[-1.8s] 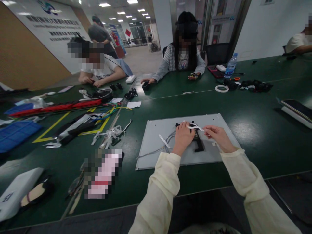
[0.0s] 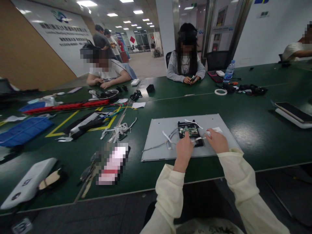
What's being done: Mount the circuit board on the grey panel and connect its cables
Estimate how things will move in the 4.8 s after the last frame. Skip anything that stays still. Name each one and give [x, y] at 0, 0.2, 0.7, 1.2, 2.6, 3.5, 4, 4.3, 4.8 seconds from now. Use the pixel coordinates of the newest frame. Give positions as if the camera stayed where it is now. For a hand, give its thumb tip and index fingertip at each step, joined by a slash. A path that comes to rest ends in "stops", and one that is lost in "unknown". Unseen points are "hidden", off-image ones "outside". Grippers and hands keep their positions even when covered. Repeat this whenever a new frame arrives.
long white tape strip: [167, 137] [167, 137] [167, 137] [167, 136] [171, 126] [168, 136] stops
left hand: [188, 142]/[188, 136] [184, 140]/[184, 136] [165, 131]/[164, 130] [163, 129]/[164, 130] [170, 141]/[166, 132] [165, 143]/[169, 138] [165, 143]/[169, 139] [166, 143]/[169, 134] [168, 142]/[169, 134]
right hand: [207, 135]/[207, 131] [209, 135]/[207, 131] [209, 134]/[206, 131] [188, 135]/[184, 131] [174, 131]/[172, 127] [170, 138]/[167, 138] [170, 141]/[166, 140] stops

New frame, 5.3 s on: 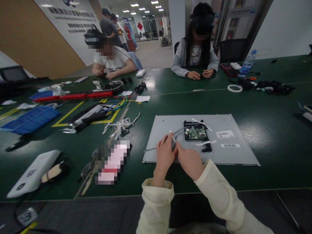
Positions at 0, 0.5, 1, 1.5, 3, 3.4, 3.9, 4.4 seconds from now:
grey metal panel: [199, 139] [199, 139] [199, 139] [199, 139] [199, 139] [197, 140] [204, 134] [230, 127]
circuit board in black bracket with cables: [196, 133] [196, 133] [196, 133] [196, 133] [196, 131] [195, 130] [200, 124] [226, 116]
curved white tape strip: [202, 124] [202, 124] [202, 124] [202, 124] [202, 124] [202, 124] [208, 119] hidden
long white tape strip: [174, 138] [174, 139] [175, 141] [175, 140] [170, 133] [170, 133] [189, 120] [205, 110]
left hand: [176, 145]/[174, 134] [177, 147]/[172, 134] [170, 202]/[176, 193] [174, 159]/[178, 155] [194, 132]/[195, 128] [188, 127]/[190, 126] stops
right hand: [182, 152]/[177, 143] [183, 156]/[180, 146] [183, 157]/[179, 151] [183, 157]/[179, 151] [205, 124]/[204, 120] [203, 168]/[194, 145] [202, 153]/[199, 137] [213, 131]/[221, 122]

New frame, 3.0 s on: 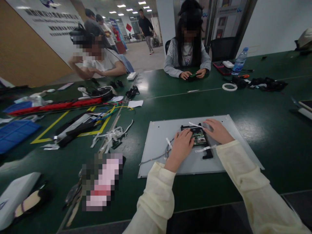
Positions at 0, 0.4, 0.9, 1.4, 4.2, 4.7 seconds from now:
grey metal panel: [197, 146] [198, 146] [204, 139] [230, 130] [257, 129] [257, 129]
circuit board in black bracket with cables: [196, 136] [194, 137] [199, 130] [226, 119] hidden [199, 125]
curved white tape strip: [199, 126] [199, 126] [207, 122] hidden hidden [208, 113]
long white tape strip: [169, 143] [169, 143] [188, 126] [203, 113] hidden [178, 131]
left hand: [193, 139]/[194, 133] [187, 134]/[189, 132] [185, 134]/[188, 132] [185, 135]/[188, 134] [190, 140]/[192, 138] [176, 127]/[171, 121]
right hand: [205, 129]/[203, 124] [207, 179]/[195, 153] [204, 161]/[200, 143] [213, 135]/[220, 125] unknown

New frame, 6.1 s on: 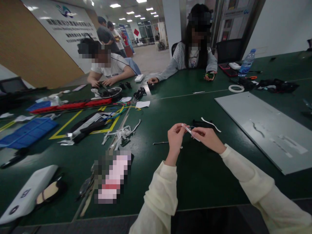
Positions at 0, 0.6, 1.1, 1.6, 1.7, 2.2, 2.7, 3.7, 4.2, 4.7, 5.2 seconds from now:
grey metal panel: [265, 128] [265, 128] [265, 128] [265, 128] [265, 128] [265, 128] [265, 128] [266, 128] [269, 127] [257, 134] [242, 143]
circuit board in black bracket with cables: [202, 131] [202, 131] [202, 131] [202, 131] [202, 131] [202, 131] [204, 135] [203, 135] [204, 136] [199, 134] [190, 132]
curved white tape strip: [211, 124] [211, 124] [211, 124] [211, 124] [211, 124] [211, 124] [208, 123] [210, 124] [209, 125] [204, 120] [196, 118]
short white tape strip: hidden hidden hidden [256, 129] [246, 115] [184, 135] [191, 141] [196, 143] [195, 143] [187, 144] [177, 146]
long white tape strip: [188, 129] [178, 140] [183, 143] [184, 143] [183, 143] [185, 145] [187, 148] [192, 147] [191, 147] [182, 148] [172, 151]
left hand: [186, 125]/[187, 125] [189, 127]/[189, 124] [192, 130]/[195, 130] [192, 131]/[195, 132] [192, 131]/[195, 132] [195, 130]/[197, 132] [199, 136]/[198, 131] [202, 142]/[197, 128] [200, 145]/[198, 133] [195, 144]/[192, 131] [186, 144]/[182, 131]
right hand: [194, 133]/[191, 133] [181, 146]/[187, 153] unknown

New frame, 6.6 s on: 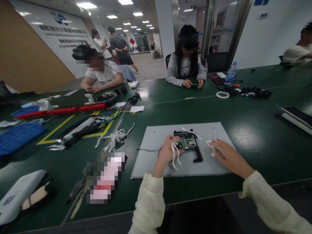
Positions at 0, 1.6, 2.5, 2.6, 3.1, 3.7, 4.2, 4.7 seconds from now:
short white tape strip: [178, 152] [160, 150] [148, 157] [147, 157] [167, 148] [180, 147] [184, 141] [190, 139]
long white tape strip: [174, 155] [157, 158] [146, 165] [145, 165] [164, 155] [176, 150] [179, 145] [186, 144]
left hand: [183, 152]/[182, 141] [164, 142]/[161, 139] [151, 150]/[150, 158] [150, 150]/[149, 158] [174, 140]/[172, 134] [188, 145]/[189, 135] [190, 135]/[191, 130] [193, 133]/[193, 128]
right hand: [215, 154]/[210, 144] [216, 146]/[211, 137] [216, 146]/[211, 137] unknown

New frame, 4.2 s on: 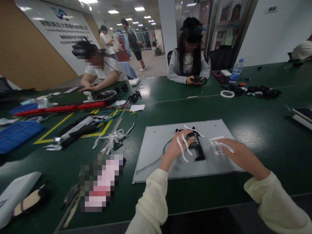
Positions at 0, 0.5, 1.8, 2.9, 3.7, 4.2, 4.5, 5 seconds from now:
short white tape strip: [187, 144] [193, 143] [193, 142] [194, 145] [193, 140] [187, 134] [190, 134] [200, 149]
long white tape strip: [182, 149] [188, 148] [190, 147] [191, 148] [189, 146] [185, 143] [185, 144] [192, 177]
left hand: [194, 138]/[195, 133] [196, 136]/[197, 130] [194, 136]/[193, 127] [193, 137]/[192, 129] [193, 134]/[189, 125] [187, 126]/[185, 120] [186, 125]/[185, 121] [196, 153]/[199, 148]
right hand: [221, 148]/[216, 142] [197, 130]/[197, 132] [198, 128]/[198, 130] [200, 133]/[198, 126] [202, 130]/[198, 127] [193, 135]/[191, 133] [195, 134]/[193, 135] [207, 147]/[206, 149]

